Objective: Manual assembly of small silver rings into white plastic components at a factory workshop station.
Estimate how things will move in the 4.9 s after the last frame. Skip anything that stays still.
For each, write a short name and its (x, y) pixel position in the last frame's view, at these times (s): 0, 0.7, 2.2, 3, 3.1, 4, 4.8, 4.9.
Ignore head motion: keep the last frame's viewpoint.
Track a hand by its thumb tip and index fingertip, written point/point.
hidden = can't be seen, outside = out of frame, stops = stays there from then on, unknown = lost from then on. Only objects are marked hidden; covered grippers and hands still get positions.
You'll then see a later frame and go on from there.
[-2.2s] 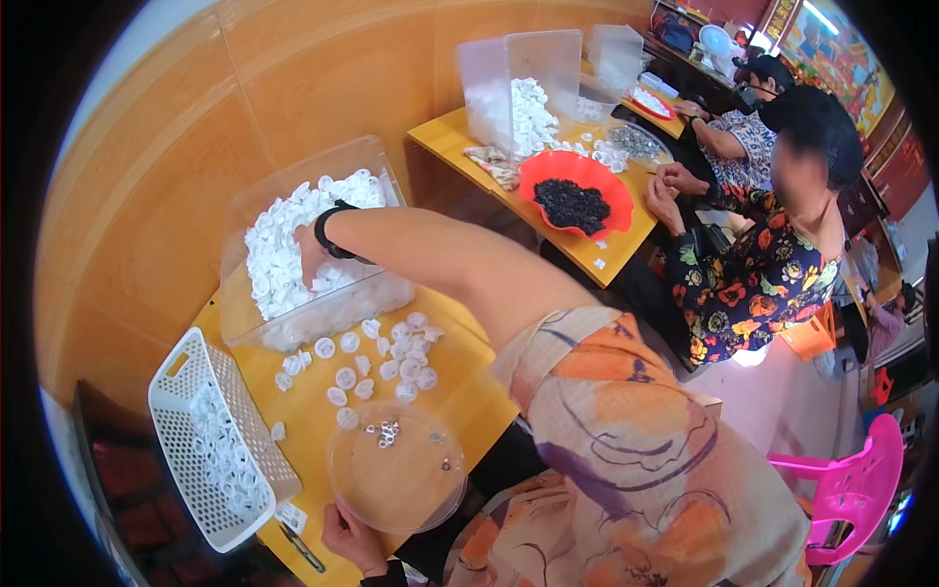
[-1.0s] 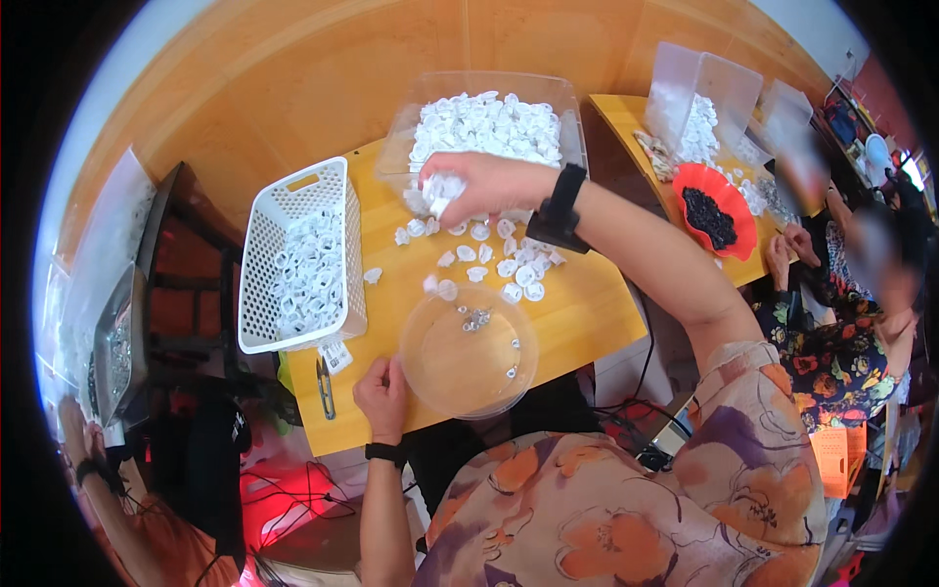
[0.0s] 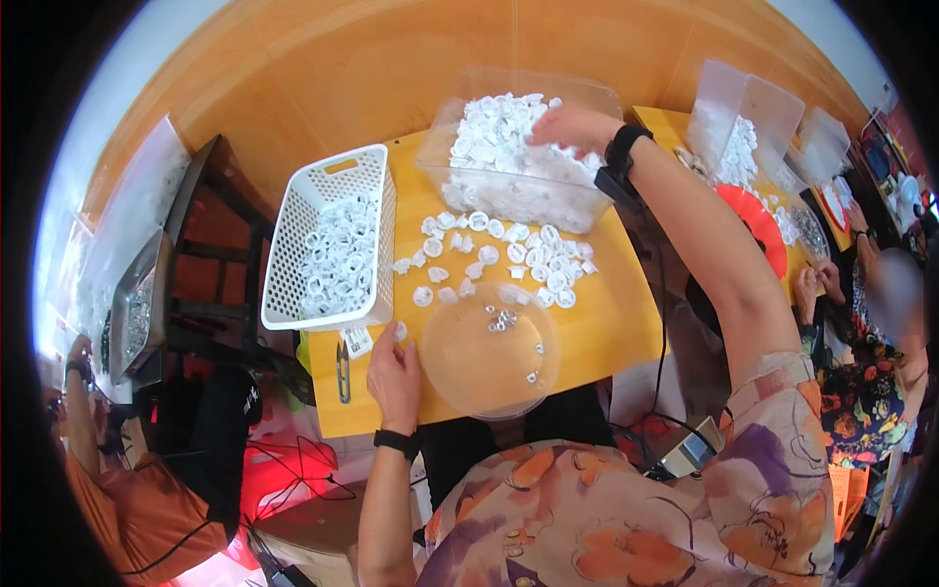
handful of white plastic parts: hidden (515, 170) (492, 232) hidden hidden hidden hidden hidden
left hand: (409, 348)/(396, 331) (393, 349)/(389, 343) (186, 546)/(163, 514) outside outside (361, 411)/(360, 406) (322, 352)/(326, 350) (317, 358)/(323, 357)
right hand: (522, 146)/(536, 138) (533, 204)/(516, 164) (507, 264)/(491, 234) (592, 283)/(589, 287) (592, 282)/(589, 286) (603, 275)/(597, 275) (608, 290)/(602, 290) (607, 291)/(601, 289)

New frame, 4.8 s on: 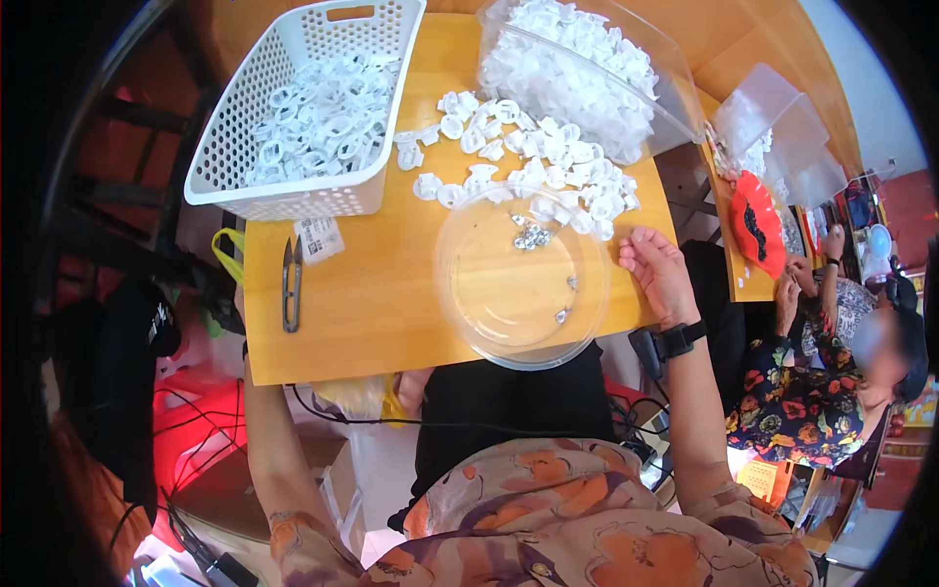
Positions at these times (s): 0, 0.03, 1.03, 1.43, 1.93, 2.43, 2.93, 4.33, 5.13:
clear bag of silver rings: hidden hidden hidden (345, 417) (355, 378) (370, 369) (374, 374) (370, 513) (550, 434)
yellow plastic bag: (359, 396) (357, 397) (341, 417) (340, 443) (347, 417) (362, 403) (363, 403) (435, 435) (435, 435)
left hand: (254, 259)/(259, 258) (247, 267)/(254, 266) (353, 430)/(365, 442) (389, 467)/(384, 476) (336, 386)/(321, 385) (360, 340)/(352, 338) (340, 331)/(328, 318) (291, 584)/(277, 540) (417, 442)/(409, 442)
right hand: (641, 236)/(633, 234) (640, 236)/(631, 233) (647, 227)/(636, 219) (518, 430)/(507, 413) (414, 432)/(409, 428) (423, 420)/(423, 415) (416, 416)/(418, 408) (437, 456)/(382, 418) (606, 417)/(600, 364)

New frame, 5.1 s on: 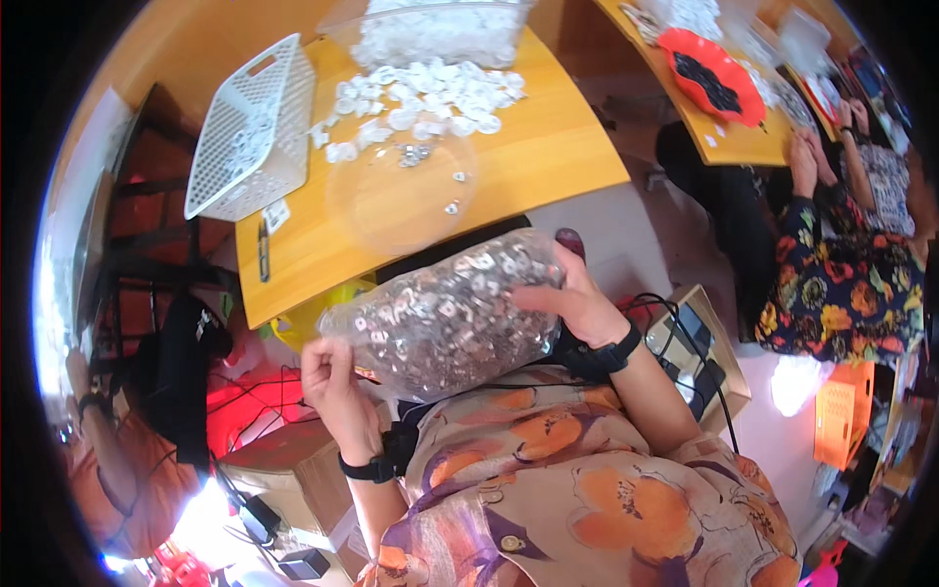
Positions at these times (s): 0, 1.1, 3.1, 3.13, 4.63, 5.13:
clear bag of silver rings: (443, 318) (459, 321) (450, 347) (450, 346) (479, 359) (478, 329)
dark thread snips: (264, 249) (264, 249) (264, 249) (264, 249) (534, 291) (595, 269)
left hand: (344, 344)/(335, 343) (341, 323)/(348, 327) (475, 476)/(487, 459) (475, 474)/(485, 457) (497, 352)/(442, 271) (467, 398)/(481, 379)
right hand: (512, 297)/(502, 246) (560, 246)/(530, 255) (523, 381)/(502, 365) (527, 390)/(508, 374) (475, 282)/(442, 295) (586, 271)/(582, 275)

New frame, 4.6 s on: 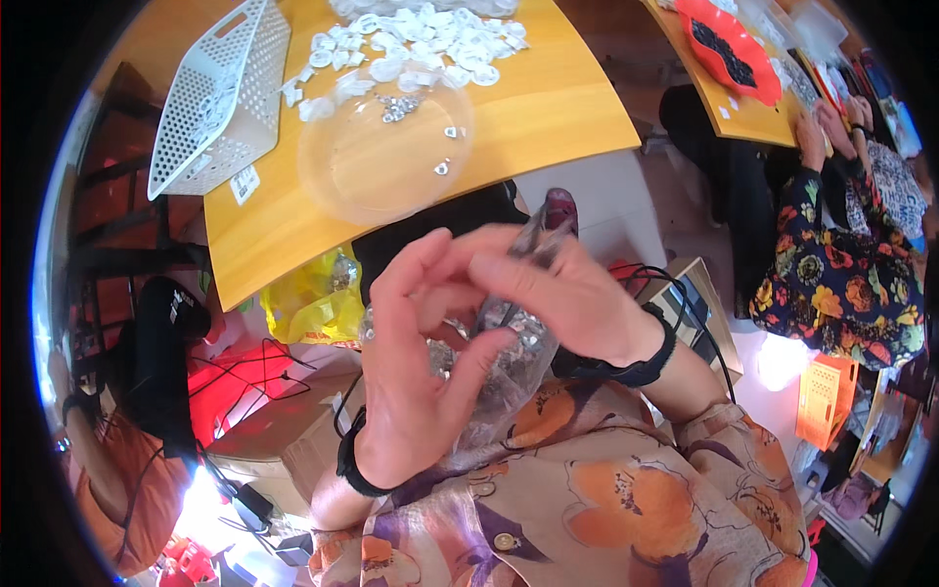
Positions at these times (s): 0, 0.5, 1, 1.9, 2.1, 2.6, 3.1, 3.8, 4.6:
clear bag of silver rings: (491, 360) (473, 312) (400, 291) (402, 293) (400, 292) (394, 289) (421, 293) (401, 291) (406, 307)
dark thread snips: (528, 257) (608, 239) (484, 211) (464, 190) (476, 184) (473, 189) (484, 214) (527, 192) (493, 227)
strip of clear plastic: hidden hidden hidden hidden hidden hidden hidden (304, 239) (242, 322)
left hand: (503, 339)/(440, 247) (467, 386)/(482, 366) (341, 293)/(337, 282) (339, 293)/(337, 278) unknown
right hand: (482, 263)/(440, 277) (597, 244)/(590, 247) (499, 218)/(514, 214) (453, 220)/(479, 196) (453, 220)/(481, 201) (456, 245)/(461, 228) (438, 247)/(448, 241) (476, 224)/(473, 233) (484, 256)/(484, 256)

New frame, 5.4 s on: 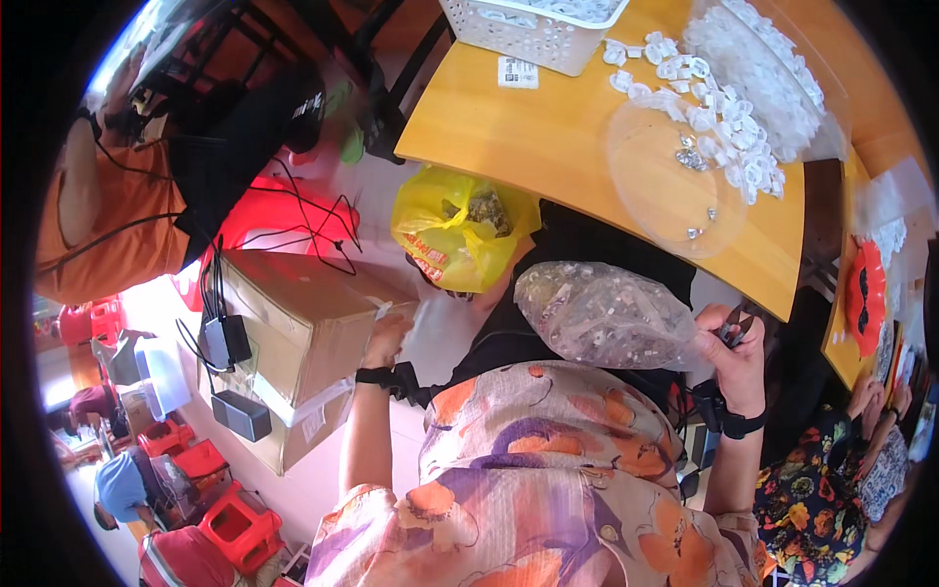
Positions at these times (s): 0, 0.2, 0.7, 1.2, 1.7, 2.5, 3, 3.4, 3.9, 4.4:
clear bag of silver rings: (605, 314) (604, 307) (645, 324) (623, 330) (606, 319) (379, 146) (535, 139) (576, 112) (585, 97) (588, 82)
dark thread snips: (734, 327) (732, 315) (719, 315) (723, 324) (490, 117) (546, 124) stops
strip of clear plastic: (396, 316) (419, 308) hidden hidden hidden hidden hidden hidden hidden hidden
left hand: (407, 318)/(406, 311) (419, 276)/(421, 263) (663, 294)/(672, 260) (694, 299)/(698, 295) (449, 96)/(453, 95) (447, 287)/(454, 259) (406, 183)/(428, 140) (444, 140)/(445, 105) (463, 101)/(445, 60) (461, 74)/(445, 36)
right hand: (693, 338)/(696, 334) (692, 325)/(695, 324) (683, 313)/(684, 316) (674, 313)/(678, 304) (664, 336)/(668, 335) (662, 295)/(670, 287) (750, 181)/(737, 139) (729, 138)/(719, 126) (721, 137)/(715, 130) (720, 126)/(714, 118)

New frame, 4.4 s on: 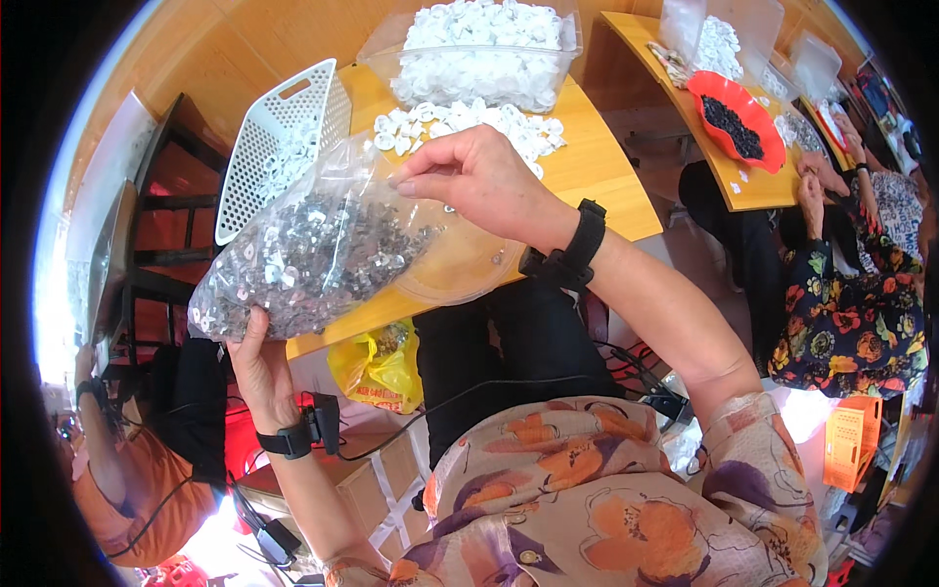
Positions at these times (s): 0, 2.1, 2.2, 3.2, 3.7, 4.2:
clear bag of silver rings: (312, 254) (309, 220) (312, 221) stops
left hand: (255, 312)/(239, 281) (260, 263)/(243, 236) (261, 263)/(244, 236) (253, 264)/(233, 237) (258, 255)/(240, 228) (257, 265)/(239, 239)
right hand: (406, 188)/(403, 183) (438, 167)/(436, 163) (437, 170)/(436, 166) (440, 168)/(439, 164) (447, 160)/(442, 155) (439, 158)/(436, 156)

